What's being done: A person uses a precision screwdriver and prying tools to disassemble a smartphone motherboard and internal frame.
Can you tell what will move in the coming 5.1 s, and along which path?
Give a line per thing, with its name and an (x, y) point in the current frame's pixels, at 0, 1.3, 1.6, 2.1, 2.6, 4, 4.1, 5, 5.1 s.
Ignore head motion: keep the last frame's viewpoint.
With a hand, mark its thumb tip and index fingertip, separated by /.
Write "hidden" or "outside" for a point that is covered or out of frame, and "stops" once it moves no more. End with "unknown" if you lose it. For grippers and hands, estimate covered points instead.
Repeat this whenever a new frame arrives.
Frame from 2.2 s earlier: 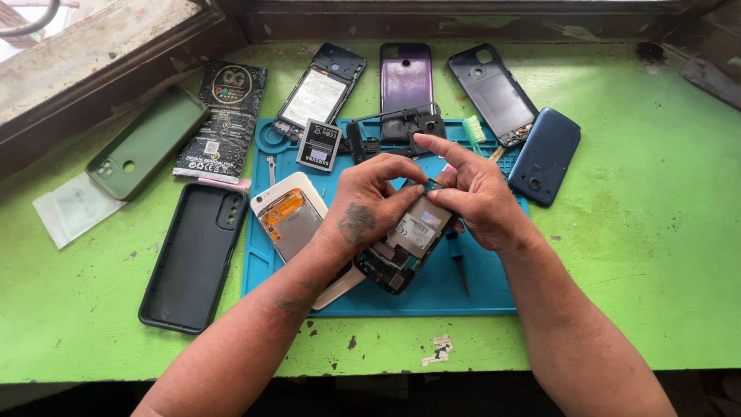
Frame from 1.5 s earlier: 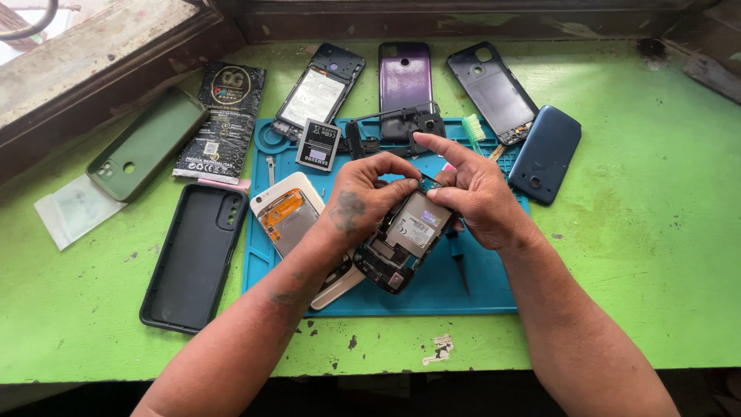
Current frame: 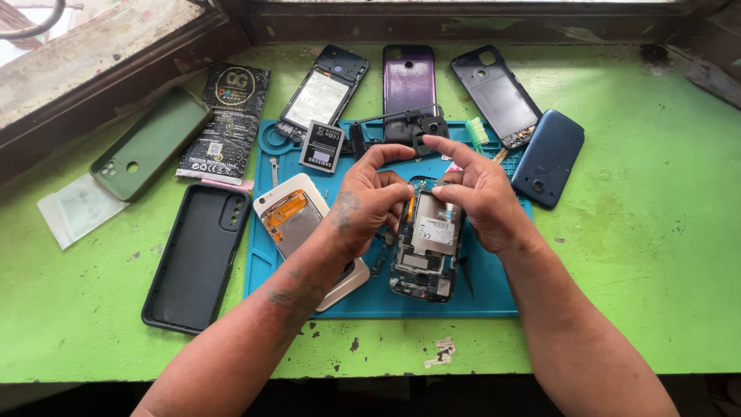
opened black smartphone chassis: (427, 241) (454, 233) (452, 231) stops
left hand: (409, 190)/(412, 154) (415, 187)/(435, 173) (417, 190)/(428, 173) (413, 183)/(416, 167) (426, 198)/(416, 151) (426, 193)/(432, 176) (426, 192)/(432, 176) (421, 181)/(436, 173) (420, 182)/(436, 172)
right hand: (440, 190)/(429, 138) (443, 186)/(447, 125) (440, 188)/(447, 124) (447, 183)/(458, 120) (442, 187)/(454, 123) (445, 180)/(457, 117) (445, 181)/(458, 117) (446, 185)/(461, 124) (448, 183)/(463, 122)

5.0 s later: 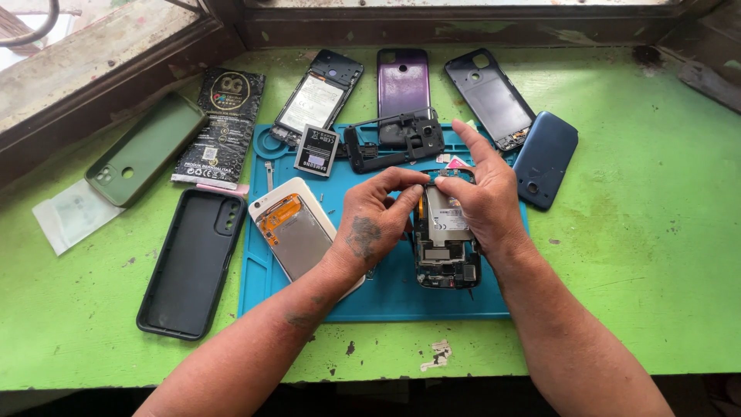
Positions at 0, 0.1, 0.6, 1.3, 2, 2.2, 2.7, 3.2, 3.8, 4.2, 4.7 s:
left hand: (415, 185)/(430, 177) (414, 186)/(430, 175) (407, 182)/(418, 162) (409, 188)/(413, 179) stops
right hand: (441, 188)/(455, 128) (443, 186)/(457, 126) (438, 189)/(450, 126) (431, 195)/(436, 124) (431, 195)/(437, 126) (434, 196)/(441, 124) stops

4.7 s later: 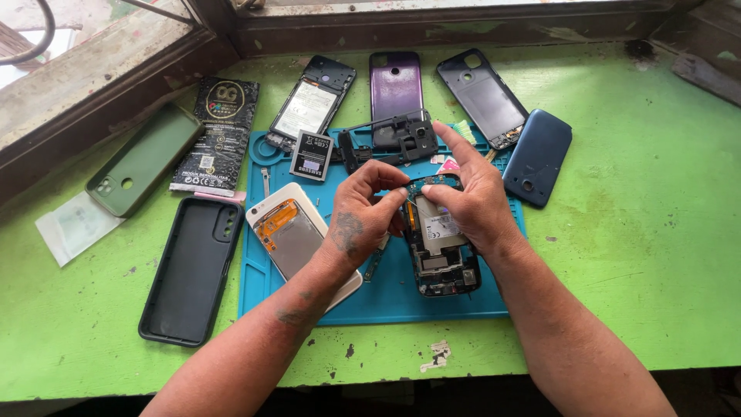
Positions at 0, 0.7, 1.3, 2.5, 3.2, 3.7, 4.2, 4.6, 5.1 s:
opened black smartphone chassis: (440, 236) (440, 234) (440, 231) (444, 225) (447, 218) (446, 215) (444, 206) (436, 215) (434, 220)
left hand: (401, 191)/(409, 181) (398, 189)/(407, 170) (396, 188)/(408, 171) (367, 165)/(371, 144) (337, 166)/(342, 140) (365, 165)/(366, 146) (413, 195)/(407, 148) (410, 192)/(406, 138) (415, 204)/(411, 140)
right hand: (424, 194)/(432, 123) (425, 192)/(436, 119) (432, 188)/(442, 118) (437, 184)/(454, 115) (440, 177)/(464, 107) (444, 173)/(471, 107) (453, 160)/(488, 100) (438, 174)/(469, 108) (432, 178)/(463, 113)

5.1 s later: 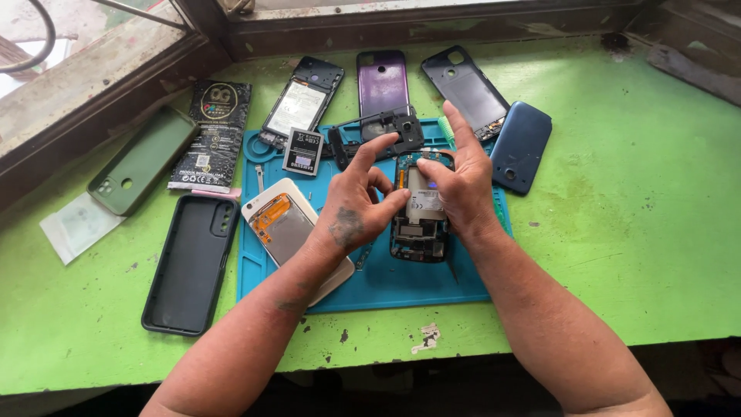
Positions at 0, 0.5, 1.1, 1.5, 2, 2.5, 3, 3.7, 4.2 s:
opened black smartphone chassis: (421, 208) (429, 200) stops
left hand: (403, 193)/(397, 132) (384, 177)/(382, 130) (380, 231)/(376, 183) (370, 235)/(371, 196) (361, 230)/(369, 195) (358, 234)/(372, 189) (356, 230)/(377, 177) (356, 230)/(368, 183) (357, 222)/(375, 178)
right hand: (419, 168)/(446, 105) (431, 157)/(463, 95) stops

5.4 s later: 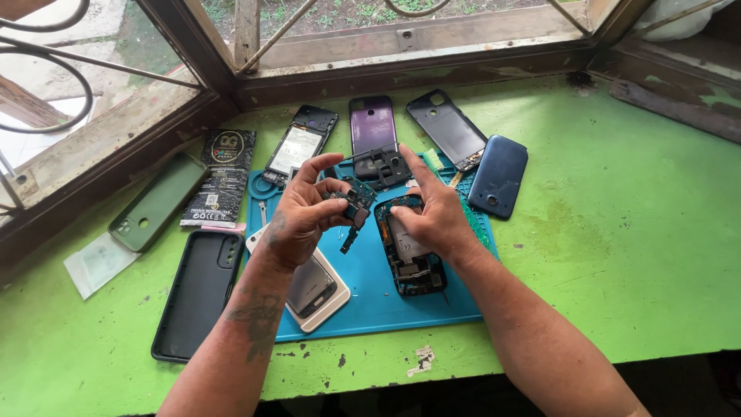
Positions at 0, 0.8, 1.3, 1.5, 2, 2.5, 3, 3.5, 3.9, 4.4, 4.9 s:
opened black smartphone chassis: (410, 246) (404, 272) (398, 273) stops
small teal phone motherboard: (357, 202) (353, 200) (354, 203) (354, 204) (364, 210) (372, 232) (352, 198) (371, 224) (361, 206) stops
left hand: (346, 204)/(341, 155) (341, 200)/(331, 151) (343, 198)/(332, 149) (343, 197)/(332, 148) (355, 209)/(345, 153) (374, 228)/(370, 165) (343, 195)/(323, 141) (365, 217)/(351, 157) (353, 200)/(331, 147) stops
right hand: (395, 210)/(402, 137) (376, 240)/(366, 169) (380, 236)/(372, 170) (383, 230)/(373, 171) (402, 205)/(388, 167) (383, 218)/(374, 174) (406, 200)/(398, 155) (402, 196)/(393, 163) (407, 204)/(386, 187) (401, 224)/(391, 219) (400, 227)/(393, 224)

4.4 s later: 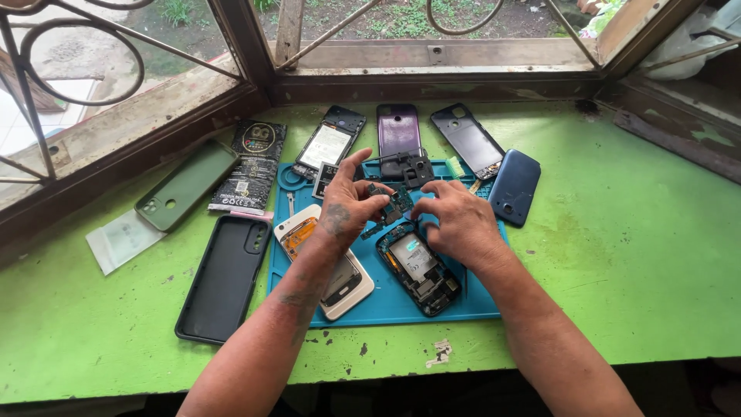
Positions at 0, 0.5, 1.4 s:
right hand: (425, 224)/(417, 218) (425, 226)/(419, 223) (470, 202)/(470, 204)

